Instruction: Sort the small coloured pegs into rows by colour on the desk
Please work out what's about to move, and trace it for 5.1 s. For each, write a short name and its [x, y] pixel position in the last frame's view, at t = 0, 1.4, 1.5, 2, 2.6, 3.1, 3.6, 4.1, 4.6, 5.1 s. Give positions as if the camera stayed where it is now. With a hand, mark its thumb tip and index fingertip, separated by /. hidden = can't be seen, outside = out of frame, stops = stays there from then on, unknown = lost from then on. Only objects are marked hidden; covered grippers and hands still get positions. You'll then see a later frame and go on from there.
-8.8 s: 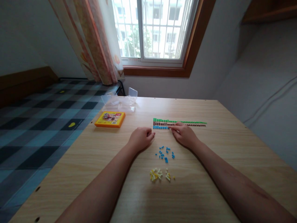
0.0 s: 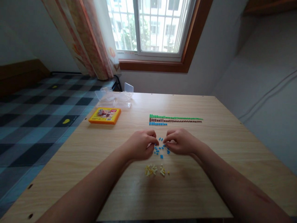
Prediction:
small blue peg: hidden hidden hidden [172, 146] [166, 137] [165, 137] [168, 137] stops
small blue peg: hidden hidden hidden [142, 142] [157, 137] stops
left hand: [152, 146]/[159, 147] [154, 159]/[157, 163] [151, 158]/[155, 162] [139, 142]/[143, 144] [153, 136]/[156, 135] [155, 138]/[158, 138] [156, 136]/[157, 137] [153, 134]/[156, 134] [154, 137]/[156, 138] [153, 137]/[154, 138]
right hand: [168, 144]/[163, 145] [173, 150]/[169, 154] [173, 151]/[169, 154] [178, 148]/[175, 152] [169, 136]/[165, 137] [167, 138]/[164, 139] [171, 137]/[168, 139] [175, 135]/[171, 136] [172, 137]/[169, 138] [171, 136]/[170, 138]

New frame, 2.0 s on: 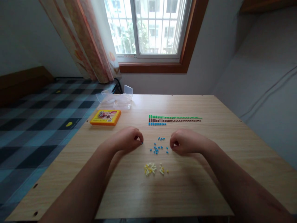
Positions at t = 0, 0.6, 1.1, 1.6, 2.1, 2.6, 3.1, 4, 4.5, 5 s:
small blue peg: [171, 146] [165, 137] [165, 137] [167, 136] [169, 136] [168, 137] [168, 137] [167, 124] stops
small blue peg: [142, 142] [156, 137] stops
left hand: [139, 142]/[142, 144] [153, 136]/[155, 135] [154, 138]/[157, 138] [155, 136]/[157, 137] [152, 134]/[155, 134] [154, 137]/[156, 138] [153, 137]/[153, 138] [150, 134]/[154, 135] stops
right hand: [177, 147]/[174, 151] [168, 136]/[165, 137] [167, 138]/[164, 139] [170, 137]/[167, 139] [174, 135]/[170, 136] [171, 136]/[168, 138] [171, 136]/[169, 138] [169, 126]/[167, 126] stops

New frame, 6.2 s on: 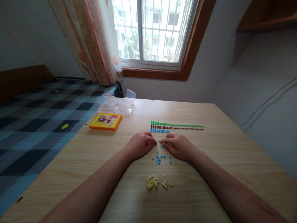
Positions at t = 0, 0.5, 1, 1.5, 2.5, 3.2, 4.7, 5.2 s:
small blue peg: [160, 142] [172, 137] [172, 138] [172, 137] [171, 131] stops
small blue peg: [155, 144] [155, 144] [155, 144] [155, 144] [155, 144] [155, 144] [172, 132] [173, 132]
left hand: [154, 144]/[157, 145] [153, 144]/[156, 146] [153, 144]/[156, 146] [153, 144]/[156, 146] [153, 144]/[156, 146] [152, 143]/[153, 143] [147, 139]/[148, 140] [150, 142]/[152, 142]
right hand: [165, 145]/[161, 145] [174, 139]/[171, 138] [178, 138]/[175, 140] [177, 137]/[173, 138] [174, 133]/[170, 132] [170, 138]/[165, 138] [174, 132]/[171, 133] [174, 132]/[171, 132]

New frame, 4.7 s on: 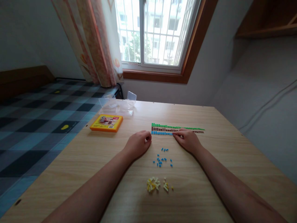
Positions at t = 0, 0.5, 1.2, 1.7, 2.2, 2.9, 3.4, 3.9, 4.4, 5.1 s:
small blue peg: [167, 150] [167, 150] [168, 150] [172, 148] [175, 134] stops
small blue peg: [165, 150] [165, 150] [165, 150] [165, 150] [165, 150] [165, 150] [165, 150] [164, 151] [176, 136] [175, 134]
left hand: [148, 141]/[149, 142] [150, 144]/[152, 144] [158, 150]/[160, 152] [157, 150]/[159, 152] [157, 149]/[159, 152] [156, 149]/[159, 151] [156, 149]/[159, 151] [155, 148]/[157, 151] stops
right hand: [175, 135]/[172, 135] [175, 134]/[172, 135] [172, 149]/[168, 152] [175, 148]/[172, 150] [178, 135]/[175, 135] [177, 135]/[174, 134] [177, 135]/[173, 135] [166, 151]/[164, 153] [179, 137]/[176, 139] [178, 136]/[173, 135]

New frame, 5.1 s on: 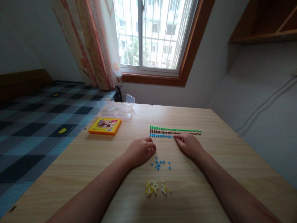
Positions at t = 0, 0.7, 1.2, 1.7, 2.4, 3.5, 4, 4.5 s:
small blue peg: [155, 151] [156, 150] [157, 150] [157, 150] [170, 147] [175, 137] hidden hidden
left hand: [153, 151]/[155, 153] [154, 151]/[156, 152] [154, 151]/[158, 151] [155, 151]/[157, 152] [152, 148]/[155, 150] [152, 149]/[155, 149] [154, 155]/[157, 156] [155, 158]/[154, 157]
right hand: [176, 138]/[172, 138] [176, 138]/[172, 137] [176, 138]/[172, 137] [174, 141]/[169, 140] [172, 148]/[169, 150] [177, 137]/[174, 138] [171, 145]/[169, 145] [166, 145]/[165, 145]

